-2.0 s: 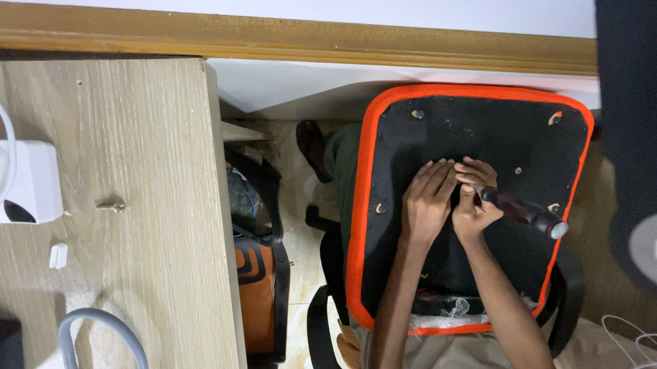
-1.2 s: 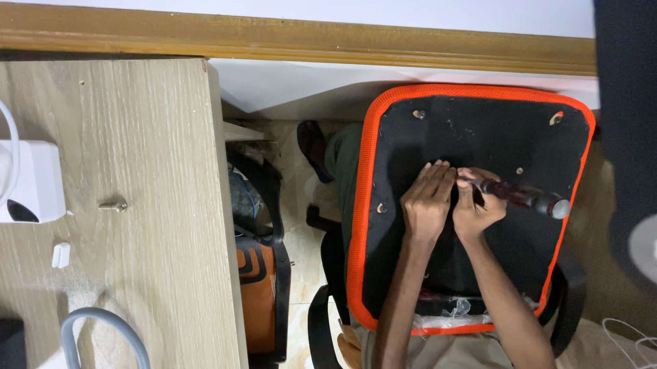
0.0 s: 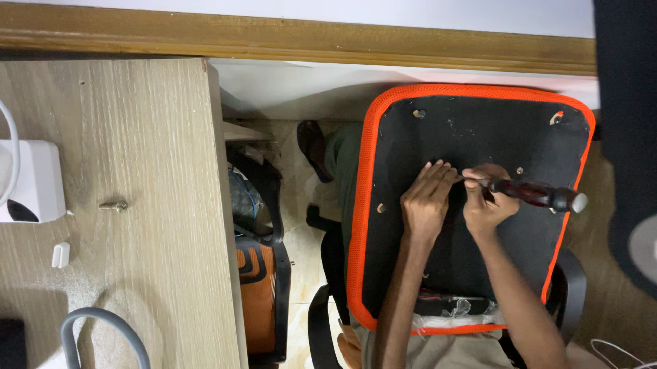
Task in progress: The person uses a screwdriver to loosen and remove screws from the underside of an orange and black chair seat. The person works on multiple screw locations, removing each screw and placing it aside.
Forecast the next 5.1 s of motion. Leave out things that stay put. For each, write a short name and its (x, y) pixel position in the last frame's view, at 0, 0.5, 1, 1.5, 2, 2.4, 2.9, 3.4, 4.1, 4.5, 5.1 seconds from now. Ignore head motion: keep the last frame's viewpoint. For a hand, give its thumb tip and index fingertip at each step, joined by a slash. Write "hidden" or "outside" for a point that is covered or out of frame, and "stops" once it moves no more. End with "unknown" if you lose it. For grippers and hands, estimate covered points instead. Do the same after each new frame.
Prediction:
large dark red screwdriver: (524, 192) (512, 194) (506, 200) (519, 199) (511, 206) (528, 189) (523, 198) (517, 203) (512, 206) (522, 199) (526, 193)

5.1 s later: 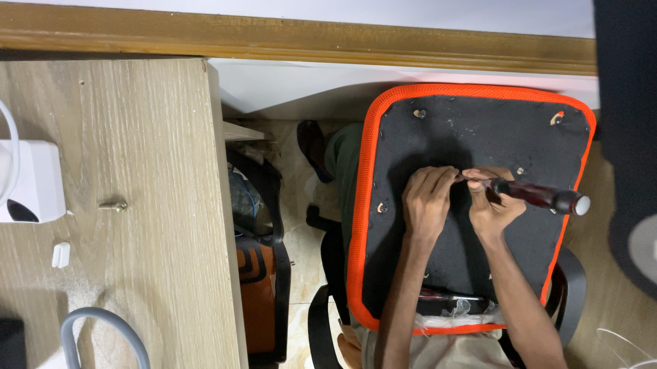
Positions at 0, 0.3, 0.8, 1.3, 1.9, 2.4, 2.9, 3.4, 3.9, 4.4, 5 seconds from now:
large dark red screwdriver: (526, 192) (519, 195) (520, 196) (530, 199) (545, 167) (542, 159) (584, 161) (586, 179) (578, 191) (575, 191) (563, 189)
orange and black chair seat: (466, 206) (466, 206) (466, 206) (466, 206) (466, 206) (466, 206) (466, 206) (466, 206) (464, 209) (462, 209) (452, 210)
left hand: (450, 175)/(451, 169) (449, 179)/(451, 168) (447, 177)/(452, 167) (446, 181)/(451, 164) (458, 174)/(452, 165) (452, 179)/(456, 169) (463, 184)/(458, 181) (463, 183)/(462, 182) (471, 184)/(464, 183) (466, 185)/(462, 180) (451, 185)/(451, 178)
right hand: (470, 177)/(472, 171) (474, 175)/(475, 168) (465, 179)/(471, 170) (480, 179)/(487, 178) (510, 166)/(516, 161) (512, 167)/(515, 160) (562, 156)/(567, 155) (556, 171)/(566, 172) (549, 170)/(556, 178) (543, 171)/(546, 173) (528, 166)/(524, 171)

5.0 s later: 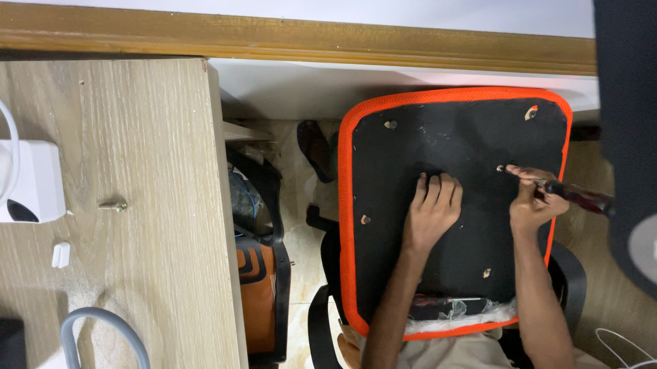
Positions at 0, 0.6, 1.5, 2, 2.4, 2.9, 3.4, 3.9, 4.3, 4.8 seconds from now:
large dark red screwdriver: (562, 190) (560, 190) (534, 185) (506, 197) (507, 199) (530, 195) (555, 188) (523, 200) (525, 200) (503, 190)
orange and black chair seat: (451, 210) (452, 210) (438, 213) (424, 216) (424, 216) (425, 214) (437, 211) (424, 215) (421, 217) (407, 213)
left hand: (450, 185)/(450, 178) (509, 183)/(518, 161) (495, 177)/(504, 154) (476, 180)/(482, 156) (477, 180)/(483, 158) (478, 180)/(483, 155) (495, 177)/(499, 158) (467, 181)/(476, 163) (467, 179)/(473, 164) (451, 178)/(459, 159)
right hand: (526, 166)/(523, 172) (523, 171)/(522, 170) (502, 176)/(507, 171) (478, 177)/(480, 176) (479, 176)/(481, 173) (484, 174)/(485, 174) (501, 171)/(507, 170) (482, 174)/(486, 176) (481, 177)/(483, 175) (465, 173)/(469, 173)

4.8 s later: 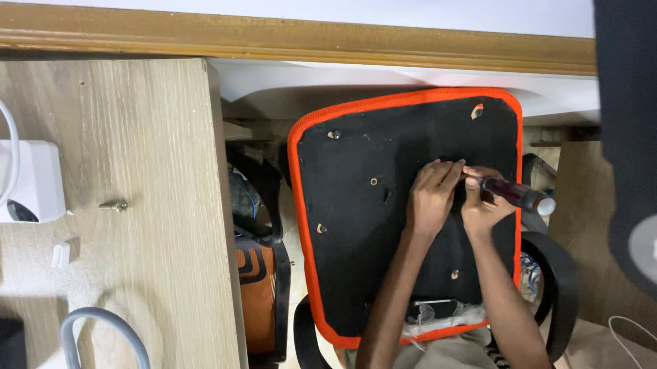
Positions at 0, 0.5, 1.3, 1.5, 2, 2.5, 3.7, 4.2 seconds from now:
large dark red screwdriver: (507, 191) (515, 192) (502, 197) (487, 191) (494, 204) (495, 200) (498, 211) (498, 199)
orange and black chair seat: (410, 214) (409, 220) (400, 218) (387, 215) (398, 215) (398, 215) (401, 220) (398, 215)
left hand: (455, 178)/(463, 160) (452, 186)/(459, 169) (442, 182)/(450, 166) (432, 177)/(439, 160) (441, 182)/(450, 164) (440, 181)/(449, 163) (446, 188)/(452, 171) (440, 179)/(447, 157)
right hand: (468, 174)/(473, 174) (468, 178)/(470, 176) (461, 177)/(462, 177) (448, 174)/(449, 171) (458, 179)/(463, 178) (456, 177)/(460, 175) (458, 183)/(462, 182) (457, 175)/(460, 173)

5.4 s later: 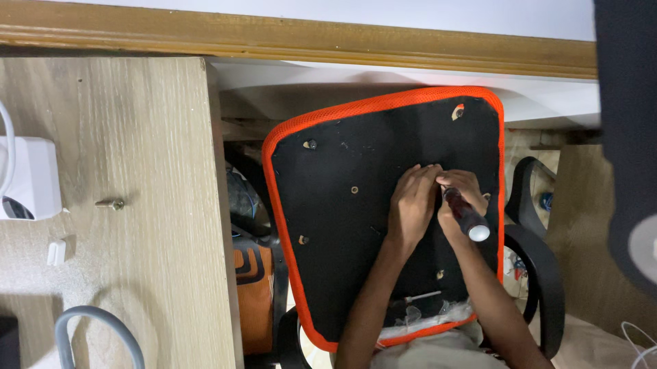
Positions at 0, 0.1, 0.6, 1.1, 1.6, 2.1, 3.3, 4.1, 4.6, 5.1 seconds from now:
large dark red screwdriver: (461, 209) (462, 208) (459, 222) (468, 221) (479, 215) (503, 208) (486, 198) (509, 197) (506, 203) (510, 205)
orange and black chair seat: (390, 217) (390, 217) (392, 221) (391, 224) (396, 222) (408, 219) (401, 219) (408, 218) stops
left hand: (435, 181)/(436, 166) (434, 181)/(437, 166) (436, 186)/(438, 171) (430, 189)/(436, 169) (437, 186)/(442, 168) (454, 186)/(459, 167) (441, 184)/(453, 165) (457, 183)/(464, 171) stops
right hand: (441, 180)/(441, 177) (441, 180)/(443, 177) (445, 188)/(440, 187) (441, 191)/(441, 189) (447, 186)/(450, 184) (468, 184)/(468, 182) (455, 180)/(460, 177) (468, 179)/(468, 172) (465, 179)/(476, 181) (470, 182)/(473, 179)

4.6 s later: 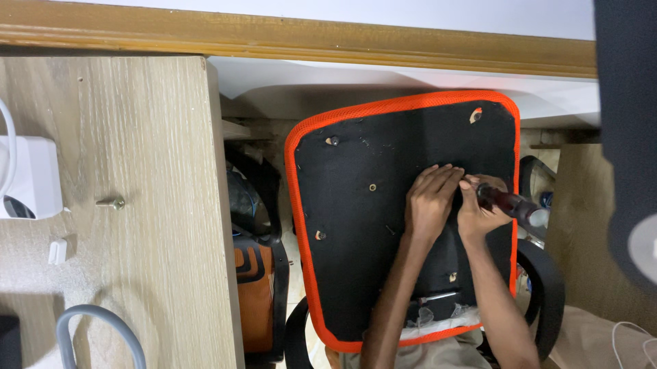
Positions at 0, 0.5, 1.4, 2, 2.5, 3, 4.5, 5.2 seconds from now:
large dark red screwdriver: (505, 202) (509, 204) (533, 202) (529, 202) (526, 202) stops
left hand: (452, 183)/(460, 167) (452, 184)/(463, 167) (463, 186)/(471, 172) stops
right hand: (464, 178)/(475, 180) (469, 180)/(473, 178) (482, 180)/(485, 178) stops

